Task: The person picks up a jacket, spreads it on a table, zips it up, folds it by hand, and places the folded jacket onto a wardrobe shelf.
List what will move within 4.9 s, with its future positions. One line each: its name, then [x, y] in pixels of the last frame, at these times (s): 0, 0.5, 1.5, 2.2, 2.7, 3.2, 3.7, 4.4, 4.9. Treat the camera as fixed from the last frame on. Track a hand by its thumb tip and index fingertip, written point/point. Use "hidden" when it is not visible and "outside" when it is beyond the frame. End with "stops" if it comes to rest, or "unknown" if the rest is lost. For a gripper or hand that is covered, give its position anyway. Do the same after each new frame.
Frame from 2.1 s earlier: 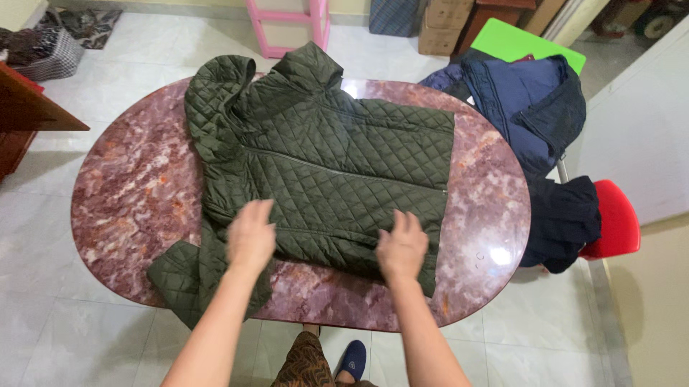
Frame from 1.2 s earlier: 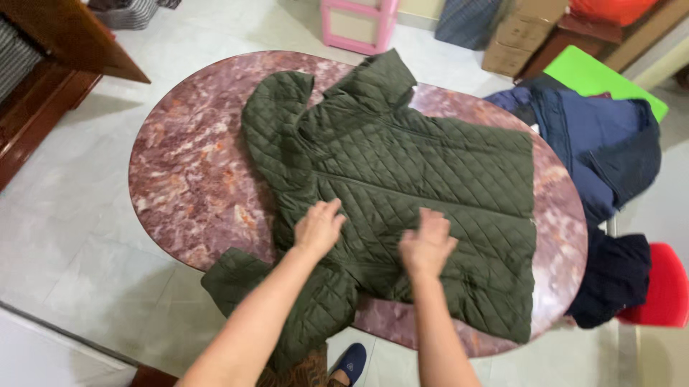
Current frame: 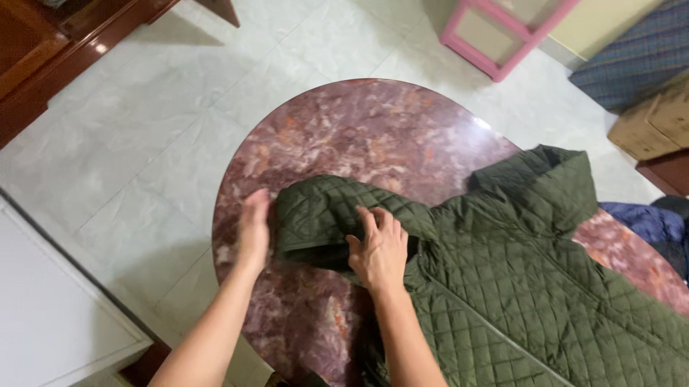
dark green quilted hooded jacket: [490, 306] [506, 311] [498, 298] [491, 305] [492, 317] [478, 299] [471, 273] [446, 265] [459, 247]
left hand: [265, 202]/[267, 195] [311, 185]/[312, 184] [302, 213]/[310, 186] [328, 177]/[304, 143] [300, 178]/[294, 170] [302, 194]/[286, 168] [380, 275]/[368, 248] [345, 284]/[319, 278] [349, 230]/[339, 235]
right hand: [351, 239]/[359, 209] [388, 192]/[400, 180] [369, 221]/[382, 192] [371, 221]/[376, 225] [357, 245]/[363, 215] [373, 240]/[383, 215] [472, 314]/[501, 298] outside/[507, 382] [446, 358]/[470, 332]

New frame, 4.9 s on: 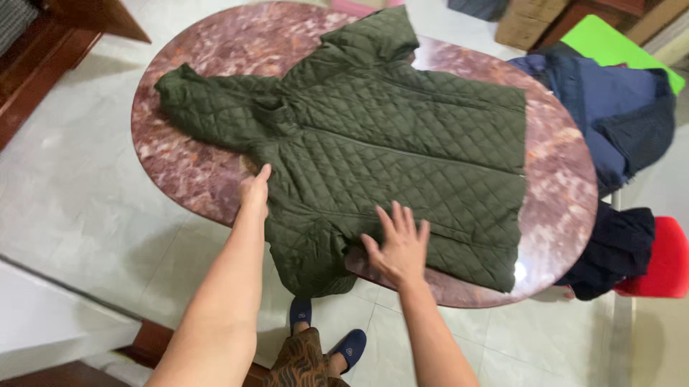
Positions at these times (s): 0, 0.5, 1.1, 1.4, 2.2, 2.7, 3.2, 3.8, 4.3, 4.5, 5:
dark green quilted hooded jacket: [371, 151] [367, 136] [351, 128] [348, 113] [358, 113] [337, 121] [330, 102] [322, 172] [317, 162] [311, 158] [322, 136]
left hand: [266, 168]/[262, 178] [256, 153]/[248, 156] [249, 141]/[246, 146] [241, 139]/[239, 144] [251, 129]/[238, 120] [280, 157]/[267, 132] [262, 175]/[232, 180] [246, 198]/[245, 201] [264, 148]/[259, 138] [272, 161]/[260, 140] [279, 130]/[264, 133]
right hand: [370, 239]/[384, 209] [345, 207]/[359, 182] [293, 150]/[302, 129] [249, 112]/[270, 88] [277, 111]/[290, 77] [356, 163]/[369, 139] [398, 208]/[390, 178] [418, 211]/[418, 210] [416, 189]/[419, 181] [413, 185]/[422, 167] [358, 152]/[364, 139]

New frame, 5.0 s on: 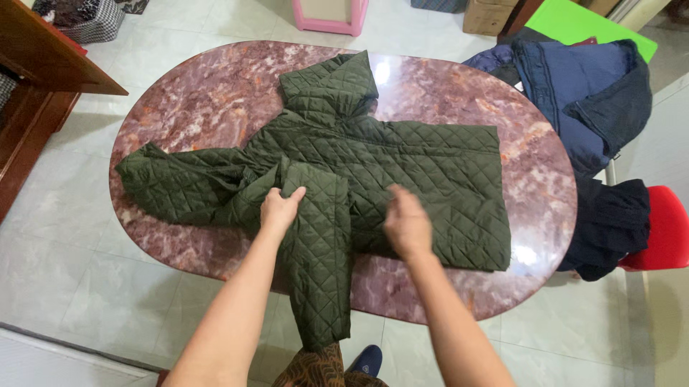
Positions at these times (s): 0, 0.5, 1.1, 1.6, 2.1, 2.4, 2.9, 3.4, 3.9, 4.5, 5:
dark green quilted hooded jacket: [347, 185] [334, 172] [352, 175] [366, 185] [346, 200] [348, 215] [357, 214] [354, 218] [348, 226] [318, 232] [308, 228]
left hand: [301, 185]/[286, 187] [291, 161]/[299, 159] [365, 205]/[361, 187] [380, 224]/[366, 187] [343, 202]/[336, 183] [253, 160]/[256, 153] [290, 163]/[286, 165] [296, 160]/[288, 158] [335, 146]/[323, 122] [283, 236]/[284, 215] [302, 202]/[291, 182]
right hand: [390, 205]/[394, 190] [417, 222]/[407, 211] [477, 187]/[499, 176] [446, 224]/[473, 205] [436, 230]/[464, 208] [364, 205]/[373, 180] [315, 203]/[330, 173] [315, 206]/[332, 176] [423, 189]/[425, 150] [390, 258]/[381, 222] [390, 229]/[411, 209]

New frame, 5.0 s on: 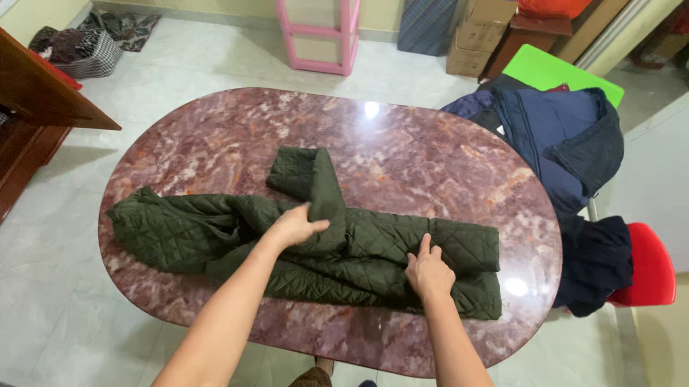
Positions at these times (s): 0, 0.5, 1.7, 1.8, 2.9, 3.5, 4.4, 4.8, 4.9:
dark green quilted hooded jacket: [328, 253] [336, 265] [327, 248] [332, 250] [331, 238] [352, 248] [396, 233] [400, 245] [403, 251]
left hand: [325, 227]/[313, 208] [330, 274]/[336, 268] [359, 269]/[372, 243] [371, 255]/[374, 238] [337, 224]/[326, 196] [216, 214]/[194, 241] [403, 269]/[405, 243] [412, 227]/[401, 186] [425, 246]/[417, 201]
right hand: [408, 256]/[427, 237] [426, 234]/[411, 226] [469, 263]/[494, 249] [467, 248]/[492, 232] [366, 238]/[380, 211] [313, 237]/[321, 207] [482, 235]/[500, 234] [459, 236]/[454, 236] [459, 241]/[461, 242]

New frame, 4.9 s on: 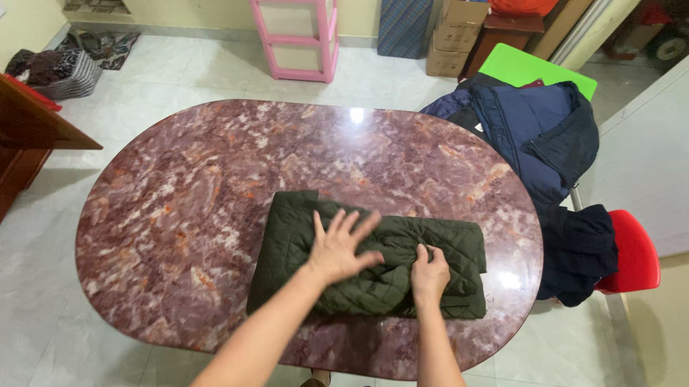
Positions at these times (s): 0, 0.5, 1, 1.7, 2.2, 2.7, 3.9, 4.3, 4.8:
dark green quilted hooded jacket: [364, 258] [359, 259] [357, 252] [307, 243] [280, 221] [287, 200] [236, 197] [224, 184] [230, 188]
left hand: [379, 254]/[370, 209] [379, 263]/[379, 224] [379, 267]/[386, 233] [280, 231]/[276, 219] [249, 205]/[226, 196] [250, 192]/[249, 191] [243, 247]/[249, 225] [187, 189]/[165, 206] [192, 206]/[177, 218]
right hand: [421, 244]/[424, 244] [432, 251]/[494, 249] [445, 262]/[447, 262] [290, 237]/[351, 189] [240, 217]/[239, 189] [238, 192]/[247, 157] [302, 176]/[314, 180] [271, 175]/[286, 173] [274, 190]/[284, 178]

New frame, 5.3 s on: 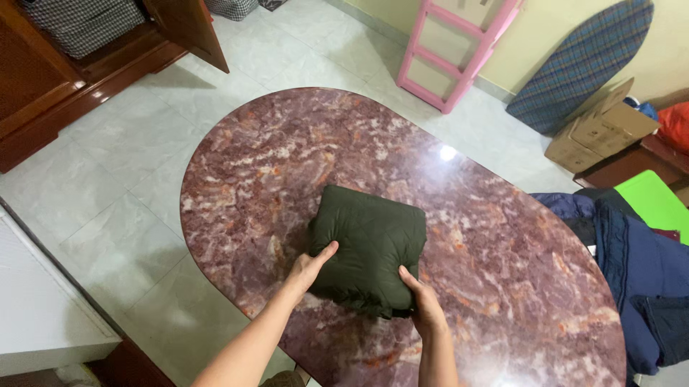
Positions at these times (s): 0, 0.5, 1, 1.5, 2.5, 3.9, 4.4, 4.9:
dark green quilted hooded jacket: [366, 249] [377, 291] [288, 291] [58, 177] outside outside outside outside
left hand: [333, 248]/[311, 264] [320, 315]/[319, 298] [173, 364]/[215, 304] outside outside outside outside outside
right hand: [403, 270]/[402, 273] [437, 308]/[422, 298] [368, 300]/[349, 287] [168, 176]/[170, 181] outside outside outside outside

